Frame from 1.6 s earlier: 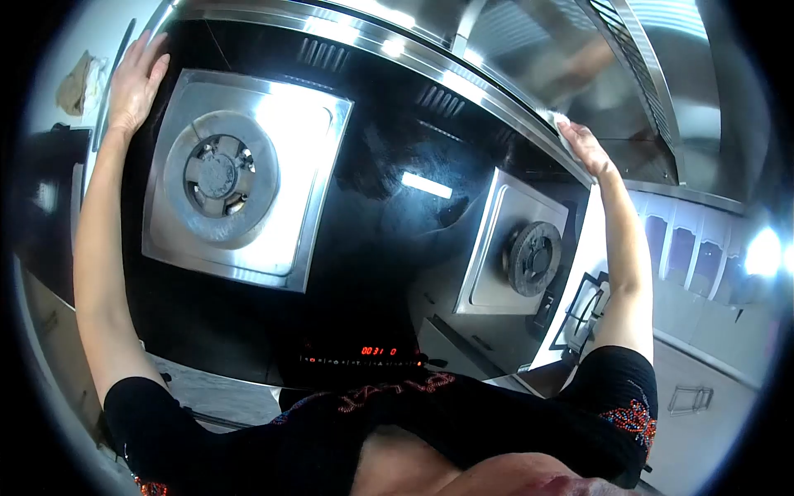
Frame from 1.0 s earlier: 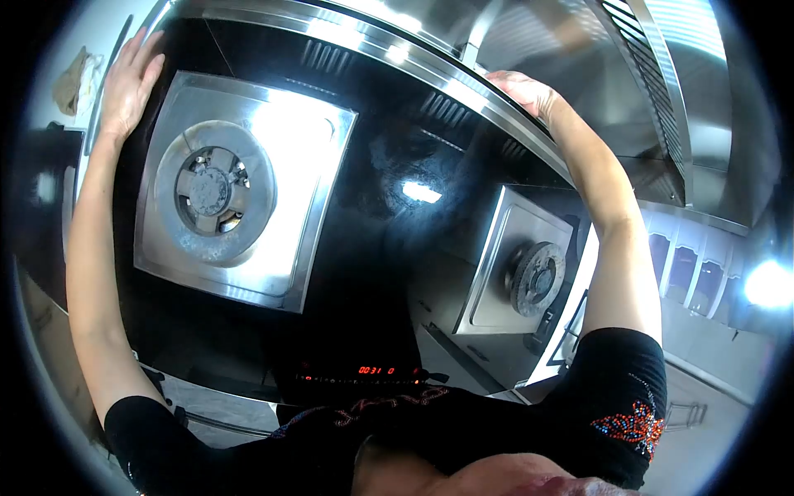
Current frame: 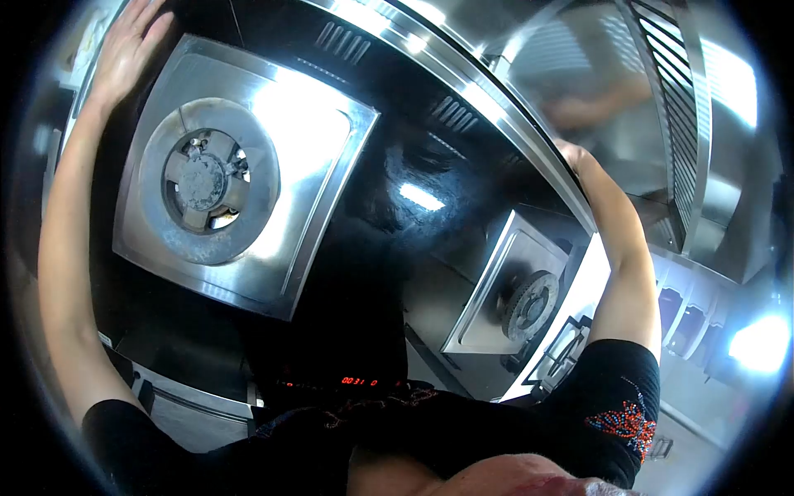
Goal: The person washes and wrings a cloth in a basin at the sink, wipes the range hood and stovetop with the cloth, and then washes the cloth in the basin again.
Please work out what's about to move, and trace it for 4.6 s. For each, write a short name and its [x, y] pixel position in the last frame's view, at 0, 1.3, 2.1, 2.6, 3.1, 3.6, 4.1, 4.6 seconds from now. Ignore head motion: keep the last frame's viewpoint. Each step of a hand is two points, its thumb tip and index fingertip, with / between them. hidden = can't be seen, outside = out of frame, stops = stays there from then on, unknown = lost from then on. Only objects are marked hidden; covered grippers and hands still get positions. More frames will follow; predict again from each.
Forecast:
white cleaning cloth: hidden [537, 112] outside outside [418, 2] hidden hidden hidden
left hand: [170, 18]/outside [169, 17]/outside [168, 15]/outside [161, 17]/outside [159, 17]/outside [159, 22]/outside [157, 25]/outside [156, 29]/outside
right hand: [534, 155]/[531, 156] [543, 111]/[532, 113] outside/[383, 4] outside outside outside [406, 42]/[400, 46] [363, 18]/[363, 16]

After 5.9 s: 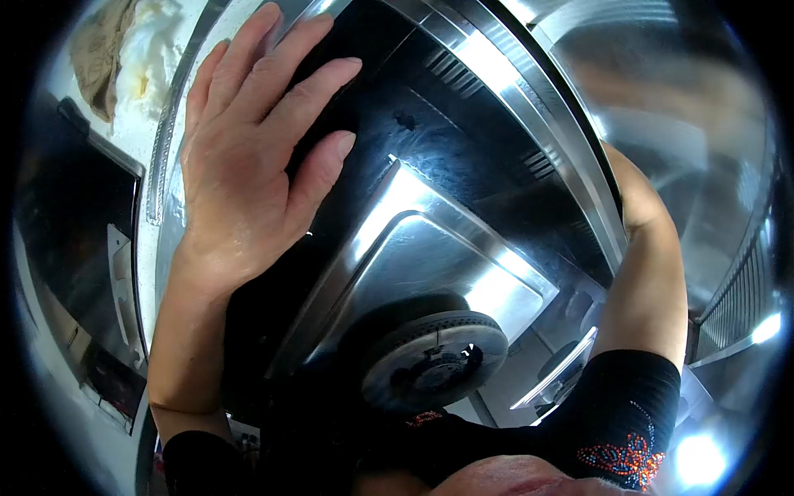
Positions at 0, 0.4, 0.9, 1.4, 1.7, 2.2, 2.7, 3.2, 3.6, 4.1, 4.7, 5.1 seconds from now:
white cleaning cloth: hidden hidden [617, 153] [617, 352] [578, 392] [555, 440] [589, 394] [653, 285] [651, 276] [649, 265] [645, 252] [645, 281]
left hand: [329, 131]/[352, 64] [329, 126]/[353, 64] [337, 123]/[358, 61] [339, 128]/[348, 58] [520, 465]/[578, 448] [591, 435]/[593, 423] [612, 384]/[614, 371] [459, 477]/[470, 472] [243, 404]/[230, 390] [235, 383]/[221, 368] [240, 369]/[221, 353] [245, 366]/[233, 349]
right hand: [600, 185]/[591, 170] [608, 198]/[598, 185] [610, 180]/[600, 158] [577, 391]/[610, 379] [546, 413]/[572, 406] [580, 449]/[598, 417] [613, 400]/[615, 381] [670, 296]/[665, 287] [604, 217]/[590, 208] [610, 267]/[602, 261] [654, 263]/[647, 253] [650, 296]/[645, 282]

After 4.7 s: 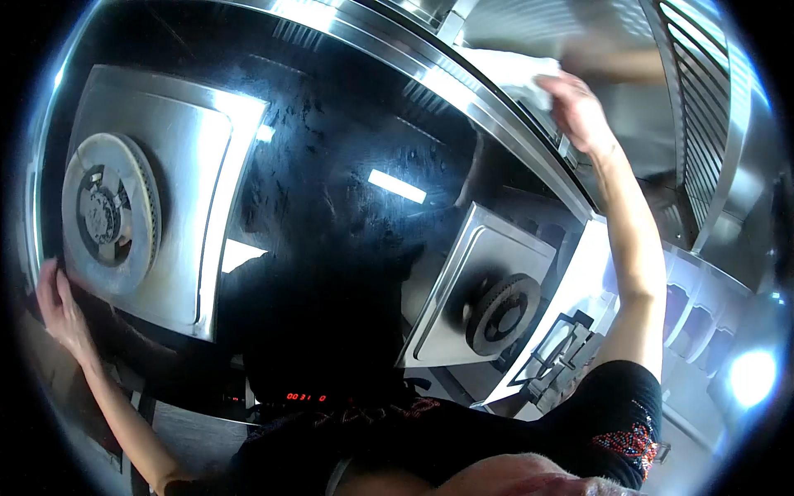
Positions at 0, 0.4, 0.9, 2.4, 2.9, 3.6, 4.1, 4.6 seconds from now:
white cleaning cloth: [511, 72] [536, 112] [602, 198] hidden hidden hidden hidden hidden
left hand: [58, 275]/[52, 262] [53, 261]/[48, 245] [53, 271]/[48, 255] unknown
right hand: [533, 78]/[519, 77] [554, 128]/[544, 123] [652, 208]/[646, 192] unknown

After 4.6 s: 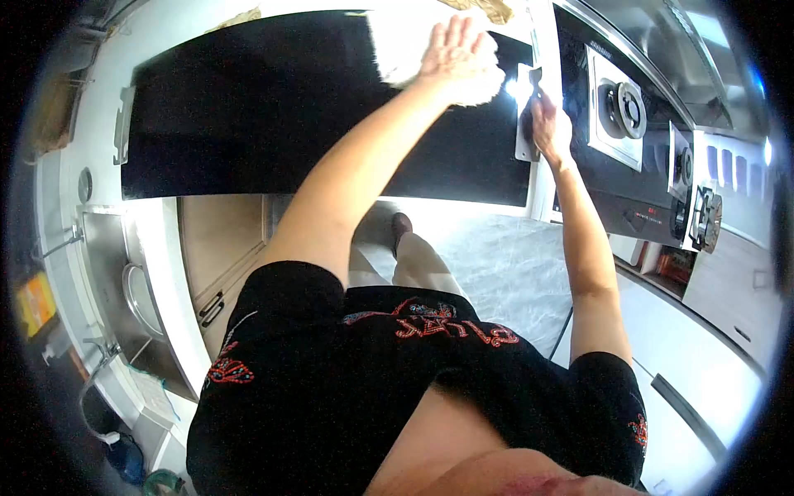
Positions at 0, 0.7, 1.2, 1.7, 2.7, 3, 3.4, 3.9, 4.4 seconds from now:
white cleaning cloth: [434, 52] [213, 177] [116, 315] [162, 302] [154, 306] [153, 311] [151, 305] [162, 302] [145, 309]
left hand: [494, 72]/[484, 42] [203, 180]/[202, 160] [107, 338]/[99, 325] [152, 315]/[154, 311] [141, 321]/[148, 313] [135, 315]/[142, 304] [150, 314]/[148, 306] [147, 303]/[151, 299] [153, 326]/[150, 322]
right hand: [534, 105]/[537, 90] [543, 89]/[541, 79] [119, 298]/[123, 283] [159, 286]/[159, 280] [149, 294]/[150, 288] [144, 309]/[146, 302] [138, 302]/[139, 291] [151, 300]/[151, 296] [137, 290]/[135, 283]

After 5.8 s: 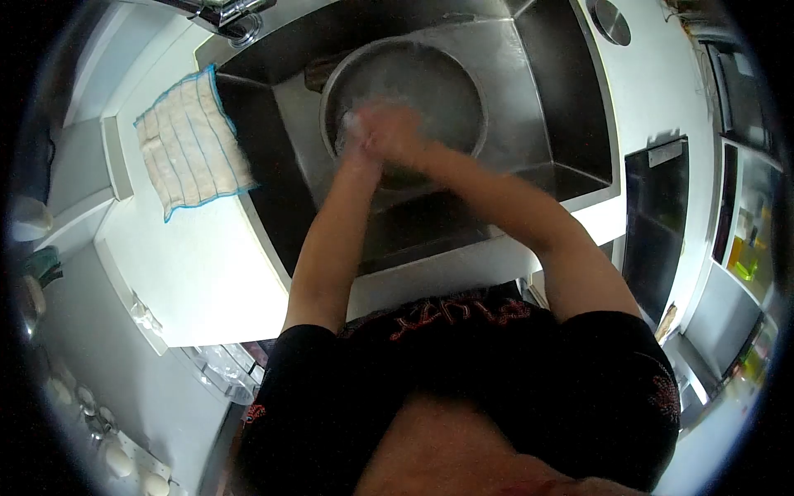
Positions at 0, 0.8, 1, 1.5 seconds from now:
white cleaning cloth: [352, 124] [366, 110] [390, 106] [401, 119]
left hand: [371, 103]/[382, 99] [373, 113]/[382, 106] [362, 99]/[358, 93] [367, 107]/[369, 103]
right hand: [360, 122]/[371, 110] [374, 119]/[380, 109] [422, 94]/[428, 91] [413, 106]/[417, 102]

